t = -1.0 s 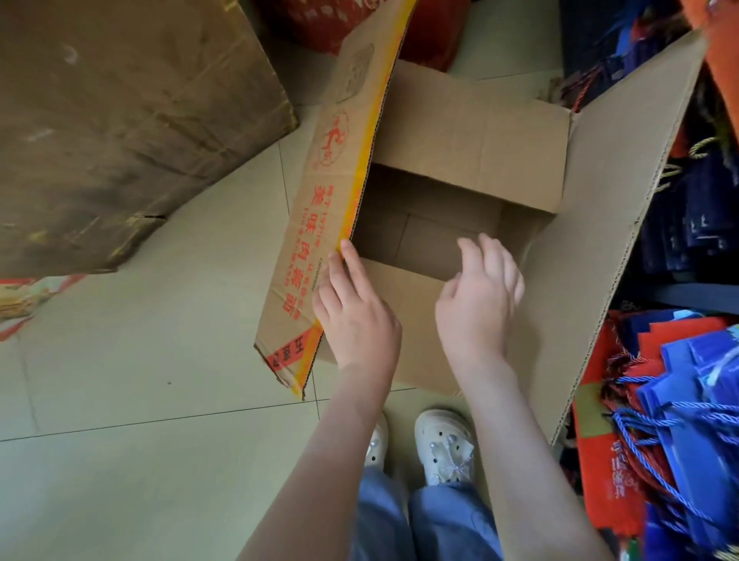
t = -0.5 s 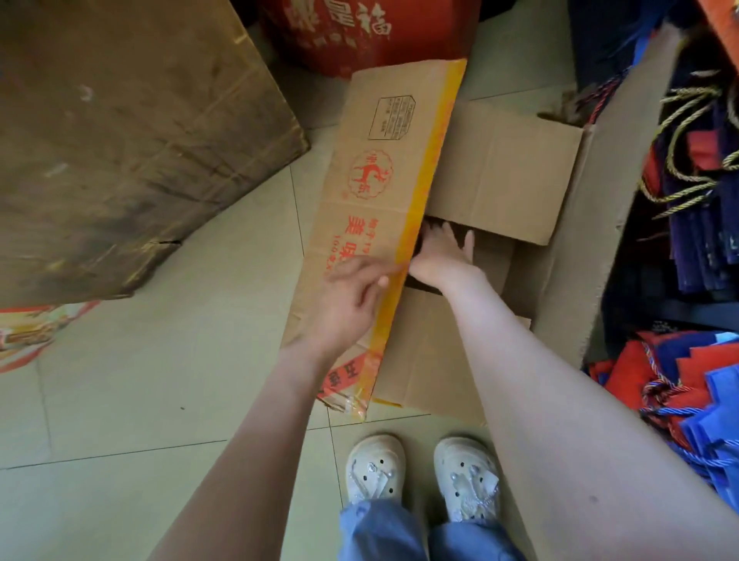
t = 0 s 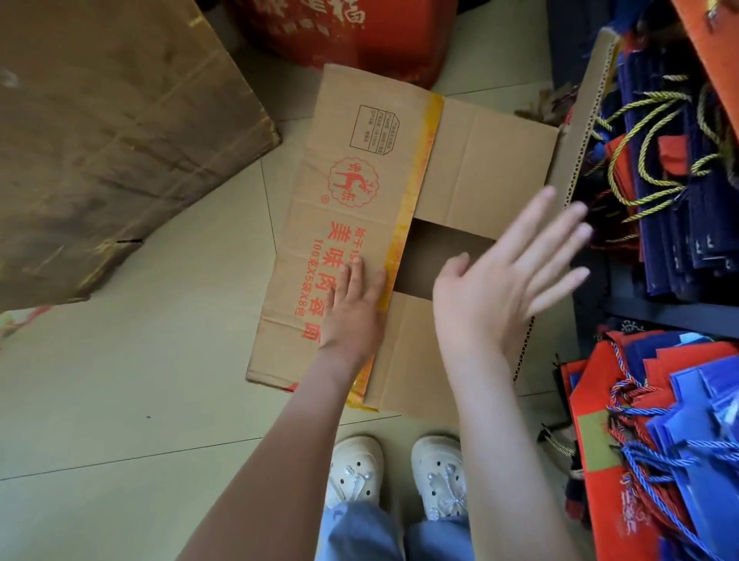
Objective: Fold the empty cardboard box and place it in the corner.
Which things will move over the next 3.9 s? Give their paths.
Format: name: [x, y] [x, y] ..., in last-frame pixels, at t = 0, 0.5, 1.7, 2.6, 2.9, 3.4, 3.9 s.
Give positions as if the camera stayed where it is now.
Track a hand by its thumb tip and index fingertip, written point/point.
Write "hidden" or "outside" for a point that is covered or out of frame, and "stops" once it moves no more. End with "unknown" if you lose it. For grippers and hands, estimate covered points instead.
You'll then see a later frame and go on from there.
brown cardboard box with red print and yellow tape: [413, 243] [408, 250] [629, 151] hidden hidden hidden hidden
left hand: [373, 306]/[380, 261] [361, 296]/[276, 249] [449, 245]/outside unknown
right hand: [472, 262]/[555, 199] [426, 322]/[508, 316] [713, 453]/outside unknown

